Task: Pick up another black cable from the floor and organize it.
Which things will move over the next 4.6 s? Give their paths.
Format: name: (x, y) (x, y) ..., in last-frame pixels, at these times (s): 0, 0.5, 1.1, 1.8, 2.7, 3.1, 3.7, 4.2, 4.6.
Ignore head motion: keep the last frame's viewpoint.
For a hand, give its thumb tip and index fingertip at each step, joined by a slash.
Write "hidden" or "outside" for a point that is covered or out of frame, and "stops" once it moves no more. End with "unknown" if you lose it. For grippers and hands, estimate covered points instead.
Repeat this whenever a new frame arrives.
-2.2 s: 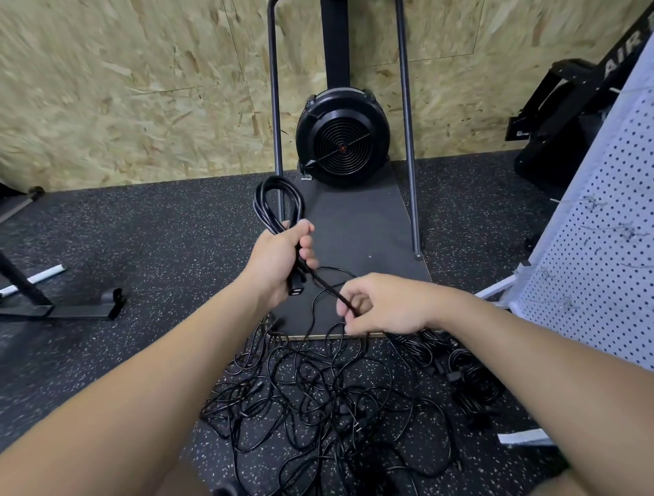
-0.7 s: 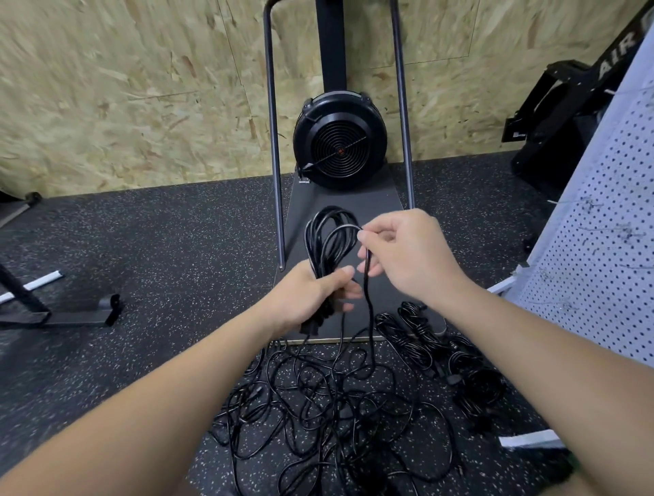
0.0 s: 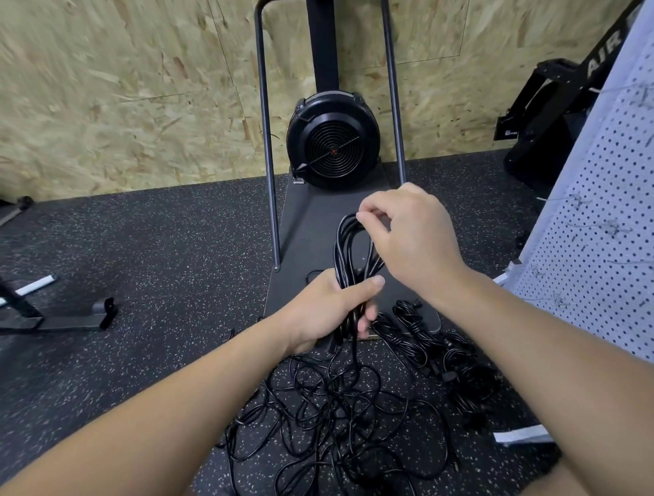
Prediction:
black power cable: (354, 271) (344, 264) (296, 223) (299, 244) (300, 243) (323, 265) (348, 273) (351, 286) (352, 287)
left hand: (381, 282)/(373, 303) (368, 267)/(363, 288) (312, 204)/(314, 228) (319, 234)/(314, 268) (321, 252)/(315, 259) (345, 303)/(346, 299) (376, 291)/(370, 298) (376, 317)/(382, 308) (382, 307)/(396, 304)
right hand: (364, 210)/(365, 219) (371, 212)/(366, 205) (344, 339)/(332, 329) (347, 254)/(347, 267) (345, 273)/(347, 280) (355, 231)/(356, 238) (340, 223)/(363, 202) (351, 217)/(341, 227) (336, 209)/(338, 234)

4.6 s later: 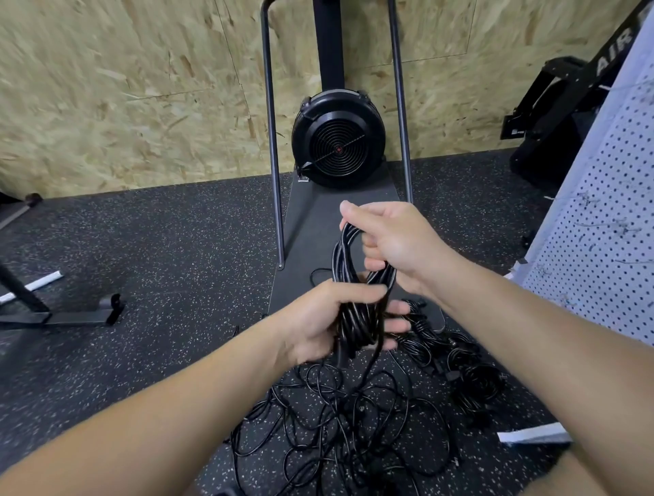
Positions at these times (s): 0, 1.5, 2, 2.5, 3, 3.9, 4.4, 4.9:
black power cable: (358, 284) (302, 226) (267, 229) (343, 260) (319, 252) (358, 273) (350, 265) (314, 224)
left hand: (388, 304)/(401, 302) (323, 219)/(320, 232) (285, 229)/(282, 237) (359, 236)/(354, 285) (338, 271)/(332, 276) (387, 288)/(383, 298) (379, 275)/(379, 285) (340, 227)/(342, 239)
right hand: (343, 206)/(344, 231) (352, 330)/(327, 307) (346, 242)/(342, 263) (365, 227)/(367, 249) (358, 261)/(361, 254) (384, 205)/(378, 214) (377, 217)/(373, 216) (364, 265)/(351, 260)

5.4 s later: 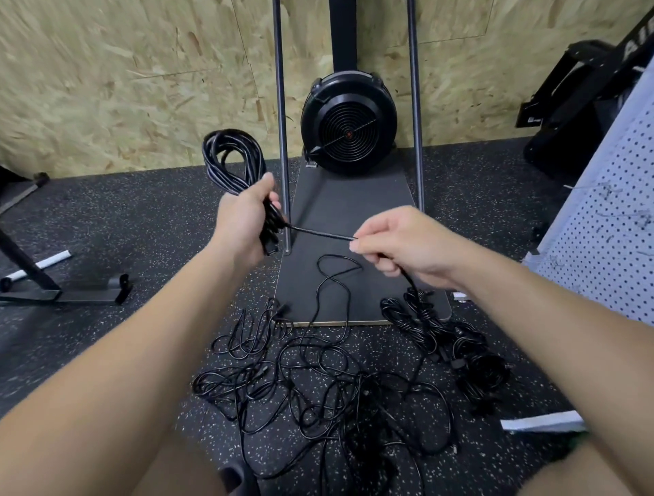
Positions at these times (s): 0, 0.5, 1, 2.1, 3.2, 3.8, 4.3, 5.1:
black power cable: (250, 186) (360, 239) (336, 234) (330, 200) (355, 249) (283, 230) (297, 245) (316, 252)
left hand: (275, 182)/(273, 191) (406, 252)/(394, 256) (355, 249)/(352, 256) (355, 215)/(349, 226) (381, 290)/(376, 277) (304, 250)/(292, 247) (315, 267)/(315, 270) (333, 274)/(331, 280)
right hand: (355, 253)/(361, 256) (377, 208)/(377, 232) (370, 255)/(375, 247) (375, 209)/(365, 212) (358, 239)/(368, 248) (388, 271)/(402, 285) (381, 256)/(400, 278) (392, 229)/(403, 250)

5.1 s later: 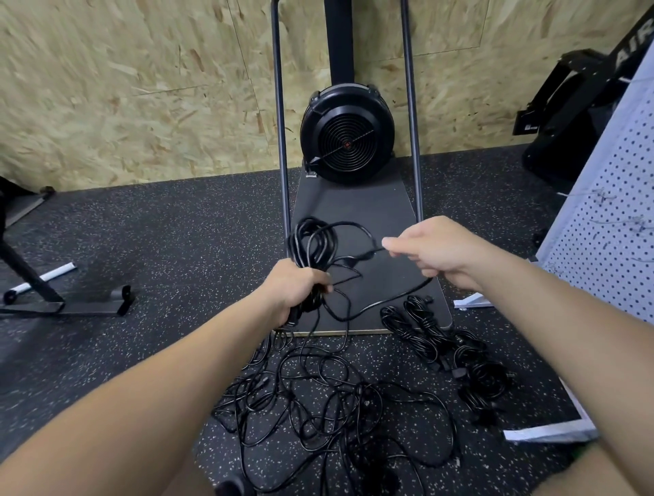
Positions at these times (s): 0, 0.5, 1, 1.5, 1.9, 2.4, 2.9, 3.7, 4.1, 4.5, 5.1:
black power cable: (312, 262) (323, 264) (330, 259) (333, 254) (363, 330) (342, 251) (319, 268) (379, 331) (344, 269) (330, 274) (381, 333)
left hand: (329, 284)/(328, 290) (342, 286)/(340, 293) (362, 282)/(354, 278) (351, 277)/(352, 280) (337, 358)/(335, 364) (337, 289)/(328, 291) (306, 290)/(306, 279) (380, 366)/(361, 337) (359, 300)/(348, 275) (342, 300)/(324, 284) (384, 347)/(349, 332)
right hand: (386, 239)/(398, 259) (391, 269)/(391, 235) (381, 227)/(371, 248) (377, 217)/(374, 243) (364, 223)/(362, 241) (362, 266)/(382, 282) (342, 312)/(375, 320) (373, 293)/(376, 295) (365, 291)/(371, 315) (371, 309)/(381, 327) (380, 297)/(389, 290)

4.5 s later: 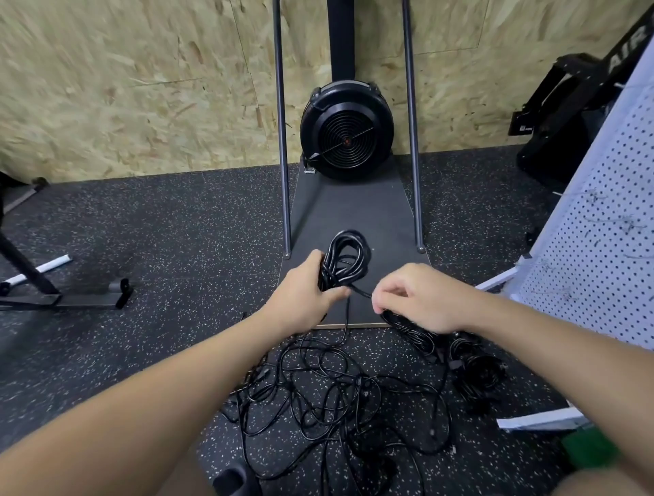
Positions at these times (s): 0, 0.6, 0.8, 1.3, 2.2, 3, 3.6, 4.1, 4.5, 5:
black power cable: (337, 266) (388, 322) (387, 312) (350, 246) (375, 311) (338, 236) (341, 272) (387, 332) (389, 287) (353, 239)
left hand: (348, 291)/(330, 276) (390, 335)/(356, 321) (394, 330)/(384, 315) (371, 274)/(353, 248) (382, 339)/(349, 309) (358, 254)/(342, 231) (359, 298)/(339, 270) (399, 364)/(392, 313) (404, 315)/(390, 284) (369, 249)/(360, 230)
right hand: (378, 299)/(387, 316) (387, 287)/(395, 281) (395, 260)/(393, 262) (386, 278)/(389, 299) (382, 267)/(396, 267) (390, 273)/(387, 288) (371, 281)/(361, 293) (393, 228)/(386, 242) (404, 231)/(397, 241) (400, 235)/(384, 231)

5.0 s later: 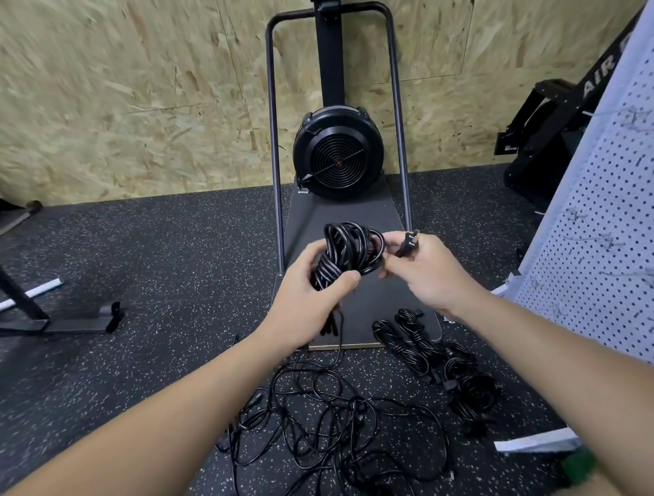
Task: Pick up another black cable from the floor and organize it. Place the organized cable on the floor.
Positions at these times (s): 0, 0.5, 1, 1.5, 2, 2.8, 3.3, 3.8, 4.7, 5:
black power cable: (339, 263) (346, 292) (345, 302) (333, 295) (351, 307) (352, 310) (359, 314) (362, 323) (405, 330) (409, 343)
left hand: (354, 273)/(345, 254) (362, 302)/(370, 279) (356, 294)/(359, 273) (338, 280)/(342, 270) (356, 300)/(373, 276) (364, 302)/(378, 297) (375, 298)/(387, 260) (372, 308)/(376, 282) (397, 336)/(394, 340) (397, 341)/(393, 345)
right hand: (386, 257)/(370, 254) (369, 278)/(364, 265) (363, 256)/(368, 268) (362, 277)/(376, 302) (368, 281)/(385, 288) (377, 260)/(360, 286) (397, 245)/(392, 247) (398, 250)/(398, 244) (403, 318)/(394, 288) (402, 324)/(408, 297)

